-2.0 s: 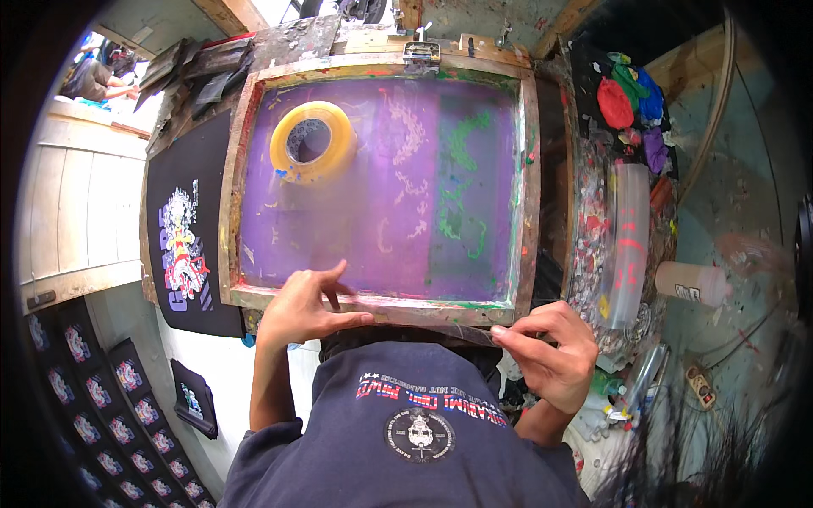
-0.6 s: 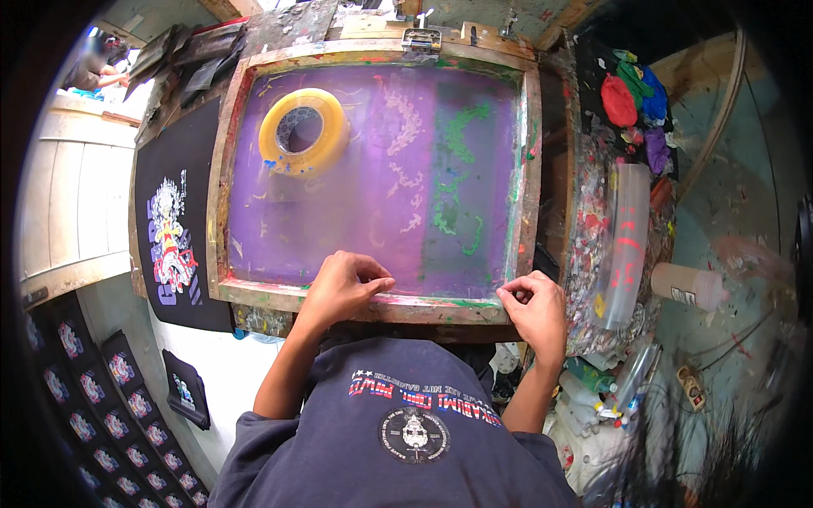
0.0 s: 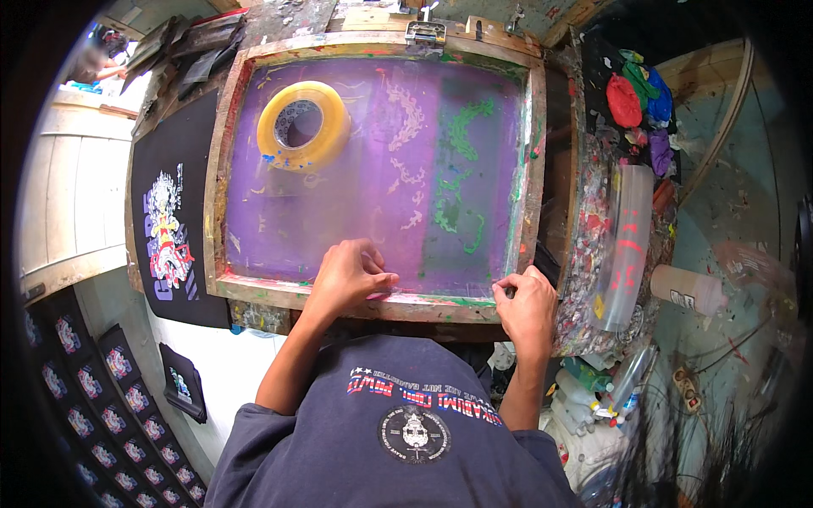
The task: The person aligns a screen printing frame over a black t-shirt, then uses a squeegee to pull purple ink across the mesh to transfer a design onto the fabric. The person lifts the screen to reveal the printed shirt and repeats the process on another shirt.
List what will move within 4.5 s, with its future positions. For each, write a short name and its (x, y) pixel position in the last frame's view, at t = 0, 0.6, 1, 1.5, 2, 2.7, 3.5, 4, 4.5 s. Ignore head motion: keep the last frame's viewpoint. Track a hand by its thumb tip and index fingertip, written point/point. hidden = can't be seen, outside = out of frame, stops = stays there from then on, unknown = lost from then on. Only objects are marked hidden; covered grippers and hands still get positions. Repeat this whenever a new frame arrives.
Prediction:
yellowish packing tape roll: (302, 126) (302, 126) (302, 126) (302, 126) (302, 126) (302, 124) (115, 320) (99, 399) (107, 380)
left hand: (393, 278)/(376, 270) (396, 280)/(373, 264) (380, 284)/(356, 256) (424, 317)/(425, 296) (389, 316)/(396, 293) (335, 173)/(313, 141) (238, 431)/(234, 440) (221, 492)/outside (193, 482)/(154, 487)
right hand: (497, 286)/(504, 284) (496, 287)/(509, 275) (496, 286)/(508, 264) (457, 320)/(455, 295) (471, 324)/(477, 299) (362, 139)/(364, 122) (627, 403)/(636, 393) (646, 422)/(644, 423) (601, 308)/(607, 309)

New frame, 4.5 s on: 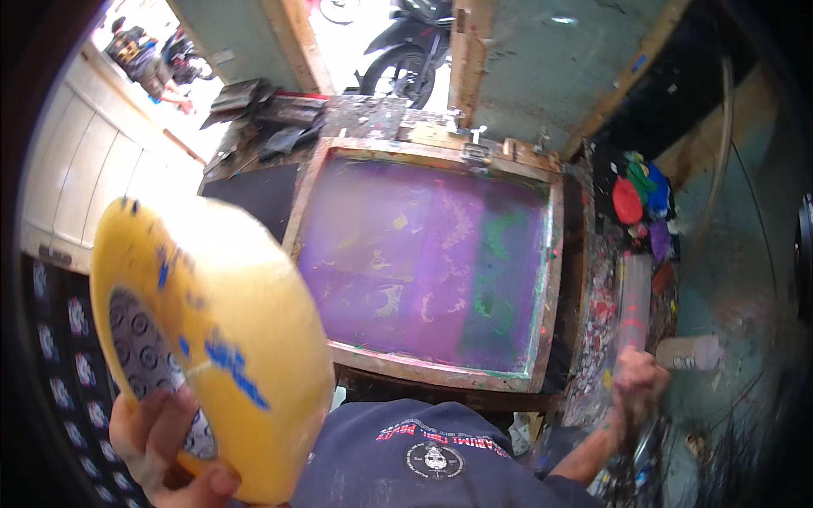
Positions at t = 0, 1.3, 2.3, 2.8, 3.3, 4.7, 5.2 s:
yellowish packing tape roll: (212, 349) (355, 271) stops
clear tape strip: hidden (513, 193) (500, 190) (500, 188) (502, 184) (495, 183) hidden
left hand: (265, 457)/(228, 447) (478, 208)/(469, 200) (462, 184)/(456, 182) (461, 185)/(456, 183) (459, 183)/(448, 179) (448, 187)/(424, 169) (463, 318)/(451, 277)
right hand: (606, 371)/(611, 371) (552, 186)/(554, 181) (540, 203)/(537, 188) (538, 205)/(540, 191) (545, 192)/(542, 186) (510, 209)/(524, 187) (471, 276)/(480, 243)

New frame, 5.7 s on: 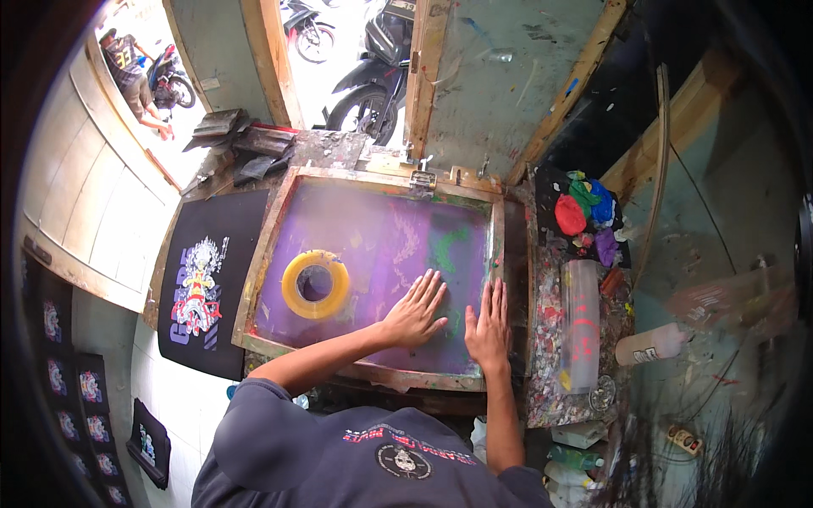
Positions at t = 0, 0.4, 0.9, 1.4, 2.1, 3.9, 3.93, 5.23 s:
yellowish packing tape roll: (315, 283) (315, 283) (321, 281) (428, 396) (628, 292) (623, 283) stops
wooden printing screen with purple mesh: (379, 273) (379, 273) (379, 273) (379, 273) (378, 277) (418, 184) (418, 184) (422, 197)
curled clear plastic sheet with red print: (581, 326) (581, 326) (581, 326) (581, 326) (581, 326) (526, 317) (514, 317) (477, 316)
left hand: (444, 316)/(435, 278) (445, 291)/(432, 258) (338, 314)/(322, 301) (400, 405)/(405, 377) (334, 378)/(322, 339) (273, 177)/(240, 120) (274, 177)/(241, 121) (274, 185)/(237, 120)
right hand: (470, 307)/(490, 282) (468, 307)/(488, 282) (391, 330)/(394, 300) (444, 418)/(438, 377) (617, 297)/(635, 305) (599, 318)/(571, 338) (599, 315)/(572, 333) (467, 294)/(465, 281)

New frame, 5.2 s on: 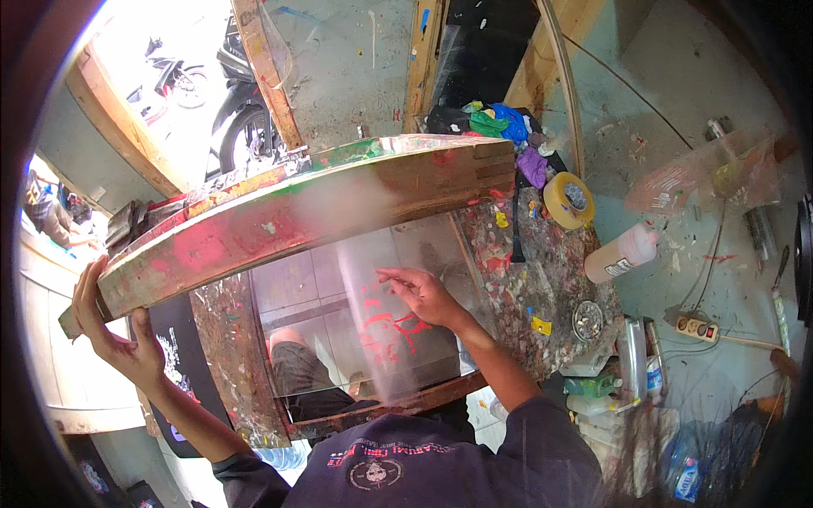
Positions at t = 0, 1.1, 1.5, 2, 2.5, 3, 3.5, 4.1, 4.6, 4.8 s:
wooden printing screen with purple mesh: (305, 210) (305, 212) (298, 210) (293, 204) (284, 200) (301, 196) (295, 200) (276, 177) (240, 161) (227, 160)
curled clear plastic sheet with red print: (394, 320) (488, 287) stops
left hand: (138, 303)/(94, 257) (136, 308)/(91, 259) (134, 304)/(91, 258) (130, 300)/(90, 256) (131, 296)/(91, 251) (123, 296)/(83, 255) (126, 298)/(88, 258) (133, 270)/(91, 239) (141, 232)/(98, 208) (135, 231)/(95, 207)
right hand: (398, 282)/(392, 269) (505, 211)/(506, 221) (503, 212)/(507, 224) (500, 209)/(502, 221) (514, 230)/(525, 226) (539, 302)/(548, 293) (539, 319)/(544, 327) (563, 308)/(564, 318) (325, 197)/(341, 196) (322, 201)/(339, 203)

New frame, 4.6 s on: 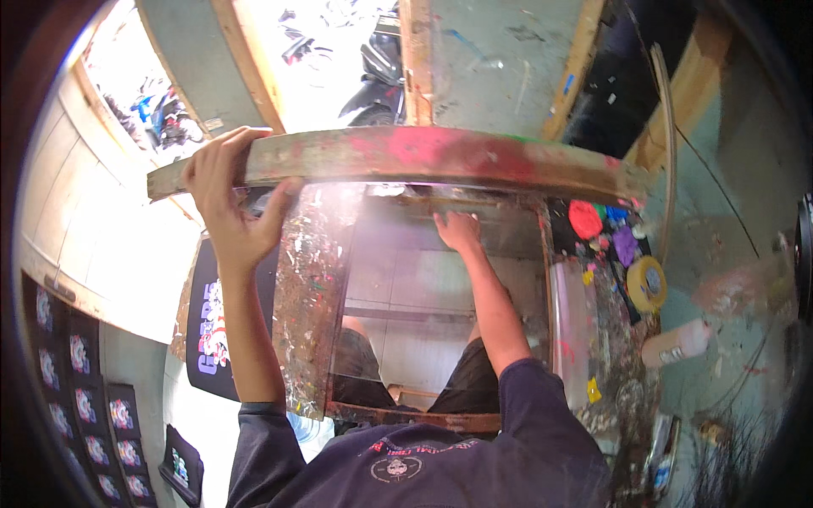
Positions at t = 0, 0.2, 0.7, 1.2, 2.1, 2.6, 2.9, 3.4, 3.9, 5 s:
wooden printing screen with purple mesh: (400, 157) (392, 154) (398, 174) (410, 150) (404, 137) (396, 153) (406, 148) (414, 148) (391, 252) (386, 279)
curled clear plastic sheet with red print: (570, 333) (570, 333) (570, 333) (570, 333) (570, 333) (570, 333) (570, 333) (498, 322) (425, 356) (466, 345)
left hand: (299, 176)/(261, 134) (294, 173)/(257, 132) (291, 170)/(249, 130) (284, 159)/(249, 123) (295, 149)/(260, 116) (292, 173)/(256, 137) (277, 166)/(246, 135) (283, 170)/(251, 138) (326, 338)/(277, 290) (401, 401)/(386, 378)
right hand: (437, 215)/(450, 219) (433, 218)/(446, 225) (434, 216)/(445, 218) (430, 244)/(442, 253) (436, 219)/(446, 230) (438, 211)/(446, 220) (526, 285)/(538, 276) (579, 330)/(590, 338) (533, 288)/(525, 286) (532, 367)/(547, 340)

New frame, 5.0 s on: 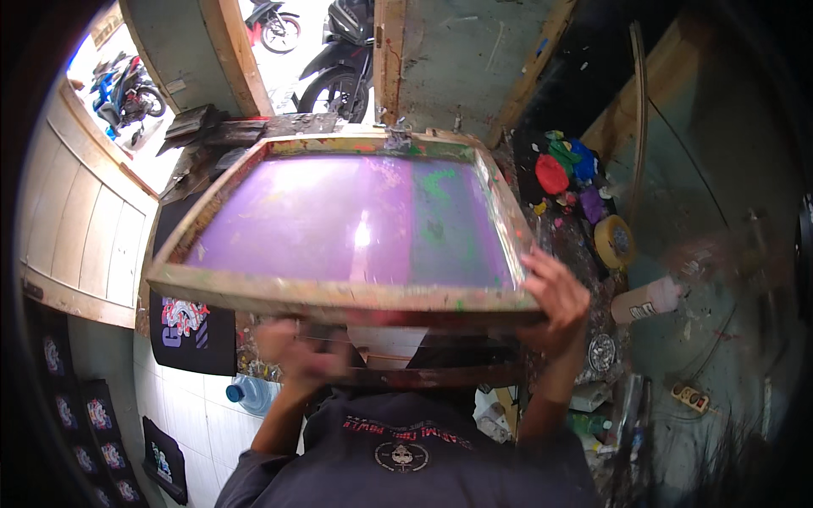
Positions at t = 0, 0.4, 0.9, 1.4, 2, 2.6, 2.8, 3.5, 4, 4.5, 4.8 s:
wooden printing screen with purple mesh: (356, 222) (365, 192) (366, 154) (357, 225) (356, 249) (358, 249) (361, 249) stops
curled clear plastic sheet with red print: (439, 292) (447, 291) (400, 272) hidden hidden hidden hidden hidden hidden hidden hidden
left hand: (375, 351)/(359, 325) (435, 282)/(426, 246) (376, 284)/(334, 240) (432, 285)/(416, 254) (415, 308)/(404, 283) (410, 340)/(404, 320) (412, 366)/(406, 342) (410, 369)/(396, 348) (393, 394)/(386, 364) (379, 363)/(360, 312) (374, 368)/(359, 316)
right hand: (512, 310)/(528, 280) (539, 253)/(562, 224) (545, 200)/(571, 168) (506, 316)/(530, 287) (471, 345)/(485, 335) (466, 348)/(481, 338) (472, 344)/(480, 339) (487, 327)/(497, 310) (474, 308)/(483, 265) (499, 281)/(499, 252) (498, 278)/(501, 245)

